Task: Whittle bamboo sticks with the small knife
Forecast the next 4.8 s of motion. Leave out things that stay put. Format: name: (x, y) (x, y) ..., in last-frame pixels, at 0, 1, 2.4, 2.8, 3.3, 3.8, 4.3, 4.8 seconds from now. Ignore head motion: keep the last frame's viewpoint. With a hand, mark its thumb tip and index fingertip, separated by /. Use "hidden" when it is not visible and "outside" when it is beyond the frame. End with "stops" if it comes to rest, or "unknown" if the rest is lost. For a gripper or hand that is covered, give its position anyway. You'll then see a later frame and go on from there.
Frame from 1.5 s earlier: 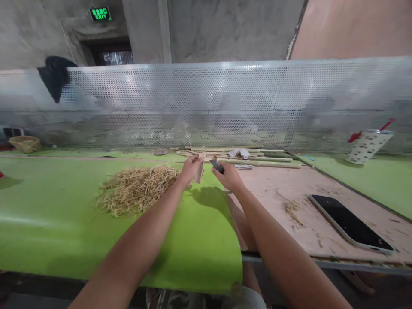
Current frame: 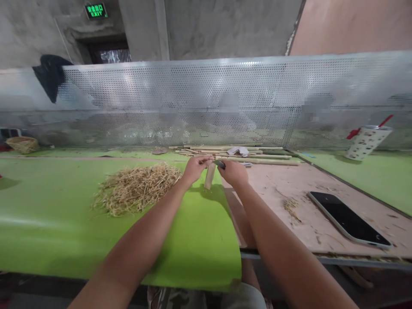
small knife with green-tipped handle: (221, 165) (221, 167) (219, 172) (217, 177) (217, 183) (218, 176) (214, 164) (223, 168)
short flat bamboo strip: (210, 174) (208, 174) (209, 175) (208, 175) (210, 172) (202, 167) (207, 159) (208, 166)
left hand: (212, 161)/(214, 159) (210, 161)/(212, 159) (209, 160)/(211, 159) (207, 160)/(210, 158) (209, 159)/(212, 158) (199, 154)/(202, 152) (199, 149)/(199, 150) (211, 177)/(206, 181)
right hand: (219, 167)/(222, 169) (220, 169)/(223, 170) (219, 174)/(222, 174) (218, 177)/(221, 178) (219, 182)/(221, 182) (217, 177)/(222, 177) (213, 166)/(216, 168) (224, 171)/(226, 173)

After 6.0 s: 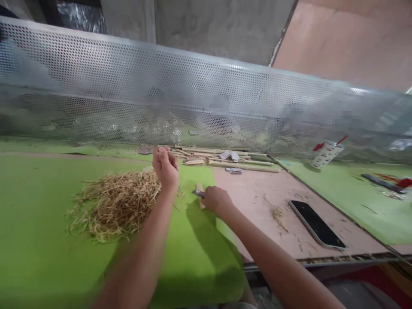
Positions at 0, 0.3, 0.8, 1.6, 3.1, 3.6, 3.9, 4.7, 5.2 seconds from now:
small knife with green-tipped handle: (201, 194) (204, 178) (217, 175) (215, 178) (208, 177) (211, 176) (212, 175) (210, 179) (211, 175)
short flat bamboo strip: (200, 196) (202, 185) (206, 176) (214, 172) (211, 172) stops
left hand: (162, 146)/(170, 152) (172, 148)/(176, 154) (209, 174)/(209, 174) (220, 181)/(215, 180) (217, 180)/(210, 184) (218, 178)/(208, 185) (218, 179)/(209, 185) (216, 181)/(210, 186) (217, 178)/(207, 187)
right hand: (202, 197)/(205, 200) (205, 186)/(206, 189) (213, 177)/(212, 180) (214, 184)/(216, 159) (214, 182)/(212, 165) (214, 179)/(211, 166) (214, 179)/(212, 166) (213, 182)/(213, 168) (214, 180)/(211, 172)

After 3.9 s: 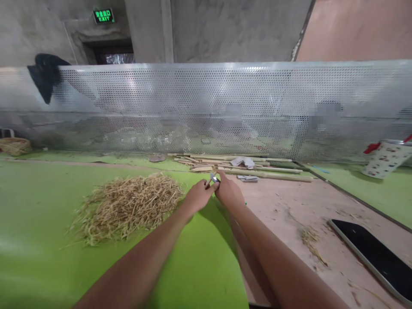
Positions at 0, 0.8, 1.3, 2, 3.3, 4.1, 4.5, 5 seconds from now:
small knife with green-tipped handle: (216, 181) (214, 186) (215, 182) (215, 187) (214, 182) (224, 178) (224, 179) (217, 184)
short flat bamboo strip: (212, 178) (212, 179) (211, 180) (212, 180) (209, 182) (201, 182) (204, 184) (205, 185)
left hand: (220, 185)/(210, 192) (219, 188)/(213, 193) (219, 184)/(209, 195) (220, 190)/(213, 191) (218, 184)/(207, 195) (197, 188)/(200, 185) (201, 181)/(195, 175) (208, 176)/(204, 175)
right hand: (218, 186)/(216, 171) (218, 190)/(218, 173) (218, 187)/(215, 178) (215, 194)/(216, 169) (217, 186)/(213, 180) (220, 184)/(222, 179) (220, 177)/(220, 176) (208, 183)/(215, 190)

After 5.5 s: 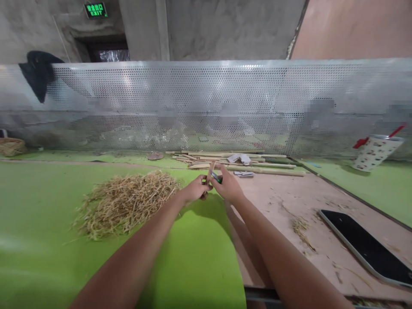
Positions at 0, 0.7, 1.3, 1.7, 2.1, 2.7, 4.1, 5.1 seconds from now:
small knife with green-tipped handle: (216, 177) (210, 182) (208, 183) (206, 186) (208, 182) (211, 182) (207, 183) (209, 184)
left hand: (213, 190)/(213, 181) (216, 187)/(211, 184) (212, 187)/(208, 191) (210, 189)/(207, 196) (212, 186)/(207, 195) (216, 184)/(209, 190) (215, 186)/(206, 193) (217, 188)/(206, 194)
right hand: (210, 178)/(212, 169) (212, 187)/(218, 159) (212, 187)/(214, 166) (211, 190)/(214, 173) (212, 187)/(213, 174) (214, 186)/(212, 171) (211, 189)/(213, 169) (210, 190)/(213, 168)

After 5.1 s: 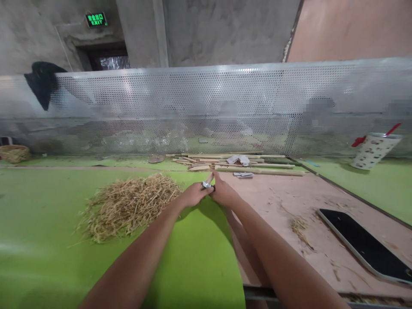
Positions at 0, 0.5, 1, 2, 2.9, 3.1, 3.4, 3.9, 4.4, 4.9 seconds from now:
small knife with green-tipped handle: (209, 186) (214, 181) (219, 175) (215, 178) (216, 181) (212, 187) (209, 188) (208, 186) (211, 180) (209, 190)
short flat bamboo strip: (210, 179) (208, 185) (203, 185) (204, 186) (201, 181) (203, 182) stops
left hand: (216, 189)/(206, 196) (213, 189)/(205, 197) (200, 183)/(200, 181) (199, 174)/(195, 176) (207, 183)/(206, 182) (215, 191)/(210, 183) (215, 189)/(210, 184) (213, 189)/(210, 189) (214, 184)/(209, 189) (215, 194)/(209, 184)
right hand: (210, 192)/(213, 170) (215, 185)/(214, 180) (215, 177)/(215, 179) (211, 181)/(213, 184) (216, 185)/(214, 167) (213, 191)/(210, 168) (212, 190)/(209, 173) (214, 190)/(210, 180) (214, 186)/(213, 180) (211, 194)/(210, 172)

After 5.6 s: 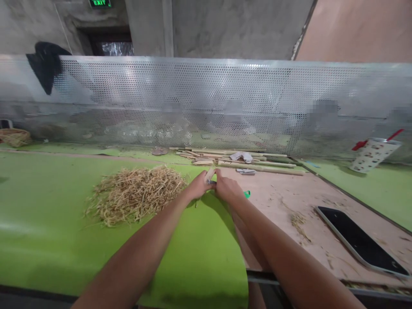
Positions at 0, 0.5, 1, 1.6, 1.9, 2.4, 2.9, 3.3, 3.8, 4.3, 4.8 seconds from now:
small knife with green-tipped handle: (212, 183) (220, 176) (222, 179) (219, 176) (217, 175) (226, 175) (223, 181) (233, 172) (233, 172) (238, 176) (227, 170)
short flat bamboo strip: (209, 175) (207, 174) (206, 175) (209, 177) (208, 176) (203, 171) (194, 165) (213, 188) (215, 188) (198, 183) hidden
left hand: (218, 185)/(213, 178) (220, 181)/(214, 178) (207, 171)/(207, 166) (209, 172)/(211, 168) (208, 170)/(209, 167) (196, 164)/(198, 160) (187, 157)/(187, 154) (209, 177)/(208, 175) (217, 175)/(217, 175) (200, 167)/(201, 165) (215, 163)/(213, 165)
right hand: (216, 185)/(215, 172) (220, 180)/(219, 174) (219, 183)/(220, 184) (212, 177)/(217, 181) (212, 176)/(216, 178) (219, 175)/(223, 181) (217, 180)/(217, 180) (229, 170)/(228, 174) (229, 172)/(228, 175) (237, 178)/(235, 181) (222, 174)/(227, 179)

